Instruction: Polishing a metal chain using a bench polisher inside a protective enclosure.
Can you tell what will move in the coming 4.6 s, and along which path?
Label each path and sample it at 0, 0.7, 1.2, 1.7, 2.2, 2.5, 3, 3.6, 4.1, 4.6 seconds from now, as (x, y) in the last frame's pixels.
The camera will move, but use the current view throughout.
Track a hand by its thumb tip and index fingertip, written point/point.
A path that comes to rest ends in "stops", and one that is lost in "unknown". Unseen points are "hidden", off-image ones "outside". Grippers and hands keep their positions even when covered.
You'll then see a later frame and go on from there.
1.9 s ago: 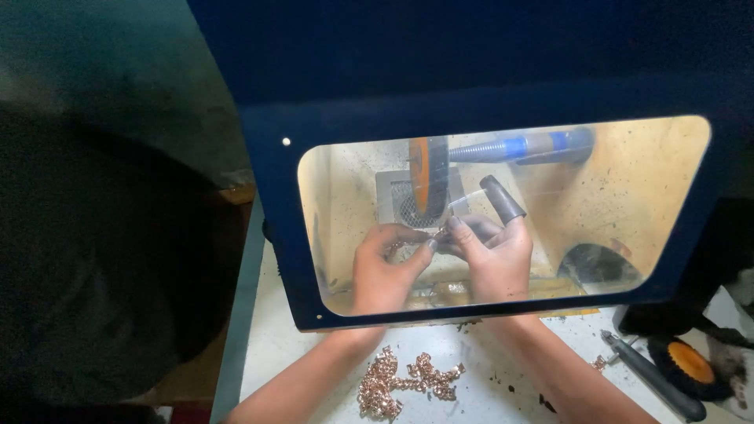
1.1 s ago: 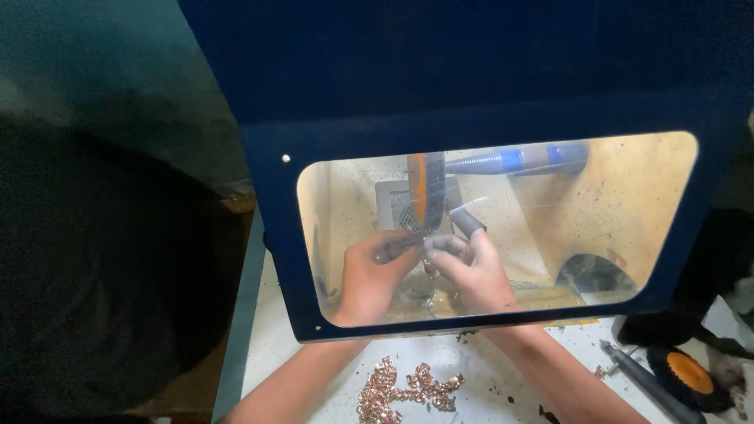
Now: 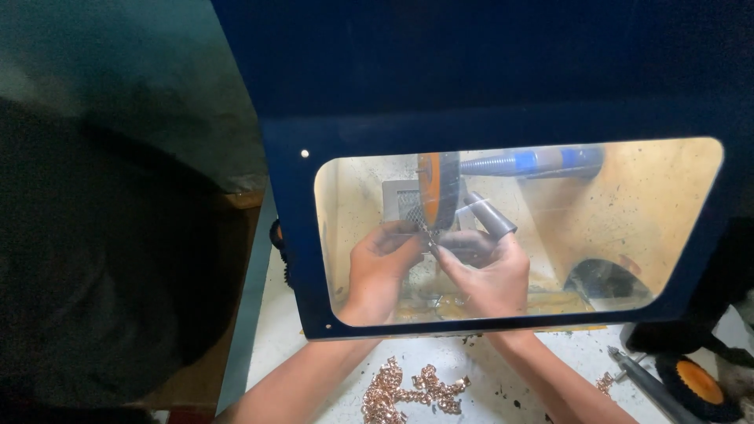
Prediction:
left hand: (428, 239)/(415, 221) (430, 232)/(415, 216) (438, 249)/(425, 226) (442, 259)/(429, 236) (440, 235)/(433, 233) (439, 234)/(429, 230) (440, 247)/(427, 225) (443, 253)/(433, 239) (444, 231)/(431, 233) (431, 238)/(419, 228)
right hand: (435, 253)/(473, 197) (434, 241)/(471, 195) (433, 245)/(458, 222) (436, 240)/(462, 223) (435, 247)/(472, 200) (438, 244)/(477, 200) (429, 243)/(464, 210) (425, 245)/(465, 228) (440, 244)/(474, 204) (428, 243)/(469, 207)

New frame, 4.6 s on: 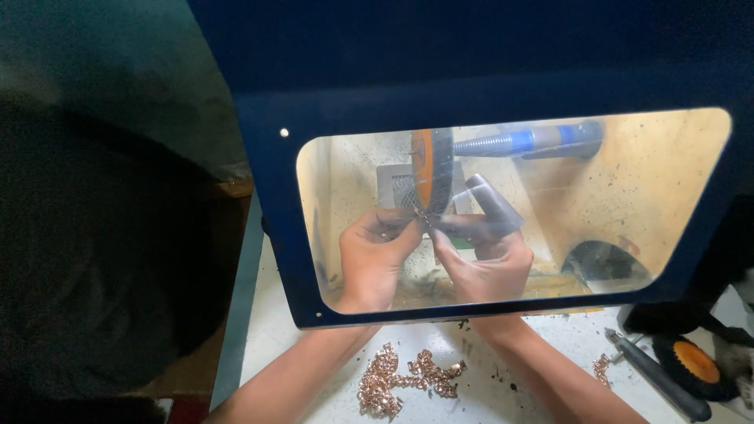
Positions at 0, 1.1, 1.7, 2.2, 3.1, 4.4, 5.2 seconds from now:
left hand: (425, 222)/(412, 212) (435, 218)/(424, 220) (437, 236)/(422, 220) (436, 222)/(424, 222) (438, 233)/(419, 212) (434, 232)/(415, 215) (430, 234)/(419, 223)
right hand: (421, 227)/(464, 189) (414, 214)/(447, 211) (428, 226)/(457, 204) (423, 217)/(451, 211) (423, 234)/(457, 211) (421, 230)/(458, 198) (425, 223)/(457, 205)

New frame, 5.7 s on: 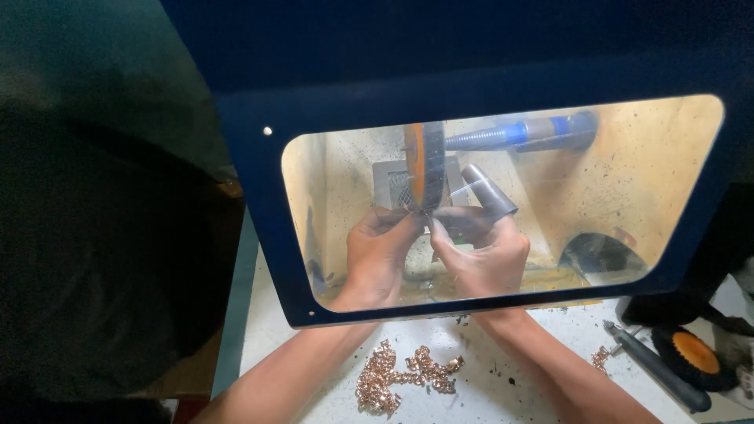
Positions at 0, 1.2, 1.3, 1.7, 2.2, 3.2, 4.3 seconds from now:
left hand: (429, 212)/(412, 215) (422, 238)/(406, 204) (423, 240)/(407, 205) (424, 236)/(407, 201) (432, 210)/(402, 196) (422, 234)/(422, 221) (419, 218)/(407, 215)
right hand: (410, 214)/(452, 194) (425, 224)/(449, 193) (424, 218)/(454, 188) (419, 215)/(445, 202) (423, 216)/(445, 205) (432, 239)/(488, 178) (422, 222)/(452, 188)

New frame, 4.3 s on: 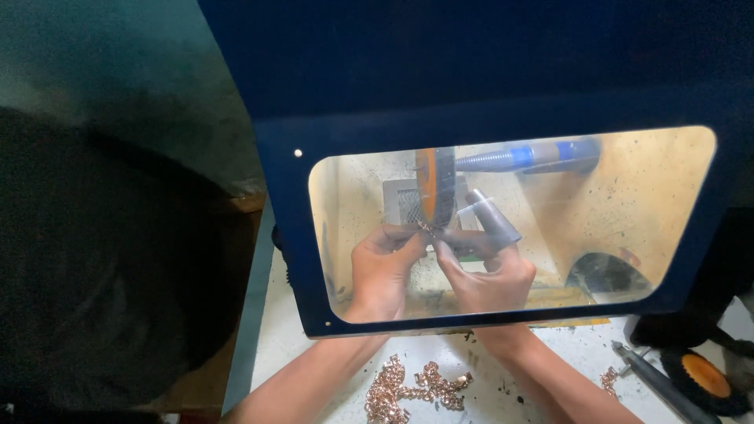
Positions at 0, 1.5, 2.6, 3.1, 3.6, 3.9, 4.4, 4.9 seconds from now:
left hand: (430, 235)/(418, 232) (433, 231)/(405, 217) (434, 236)/(401, 210) (436, 230)/(397, 209) (432, 245)/(396, 214) (434, 248)/(399, 211) (442, 255)/(409, 210) (442, 231)/(403, 208)
right hand: (433, 239)/(462, 207) (439, 238)/(462, 220) (424, 234)/(459, 218) (436, 239)/(470, 203) (436, 259)/(484, 197) (448, 250)/(502, 198) (441, 231)/(467, 217) (428, 234)/(455, 220)

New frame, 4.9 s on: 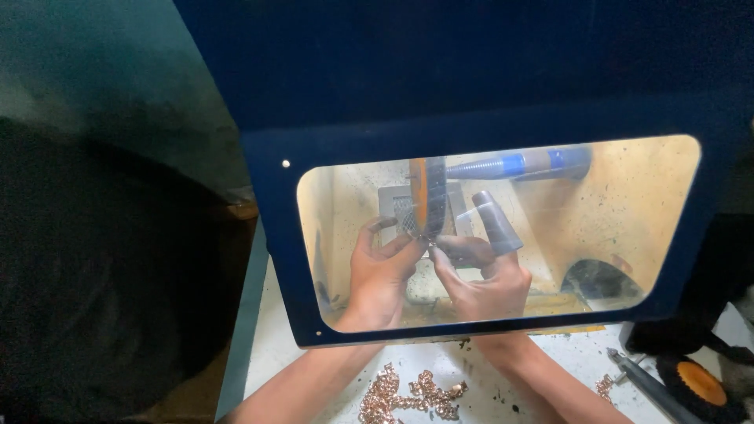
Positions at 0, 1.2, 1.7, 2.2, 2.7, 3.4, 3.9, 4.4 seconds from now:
left hand: (435, 238)/(397, 215) (426, 243)/(392, 216) (426, 238)/(391, 216) (424, 251)/(386, 218) (427, 256)/(390, 217) (428, 237)/(394, 216) (425, 244)/(388, 212) (429, 255)/(391, 211)
right hand: (420, 241)/(447, 227) (435, 253)/(489, 199) (432, 254)/(482, 199) (441, 258)/(471, 202) (441, 259)/(493, 201) (433, 250)/(481, 191) (412, 244)/(444, 225) (436, 259)/(470, 211)

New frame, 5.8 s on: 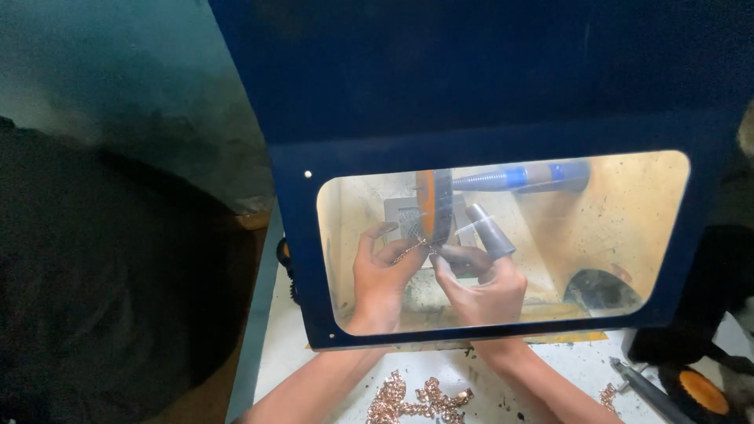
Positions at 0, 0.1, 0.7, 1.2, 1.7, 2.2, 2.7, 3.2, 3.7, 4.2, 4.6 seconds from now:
rose-gold metal link chain: (426, 244) (426, 244) (433, 258) (433, 248) (431, 246) (426, 254) (429, 255) (428, 245) (424, 244) (429, 255) (429, 255)
left hand: (430, 247)/(392, 224) (427, 248)/(394, 222) (435, 261)/(397, 218) (435, 245)/(399, 223) (431, 242)/(402, 224) (433, 258)/(395, 216) (435, 257)/(403, 216) (432, 236)/(403, 216) (429, 241)/(397, 214) (435, 257)/(400, 214) (435, 257)/(406, 215)

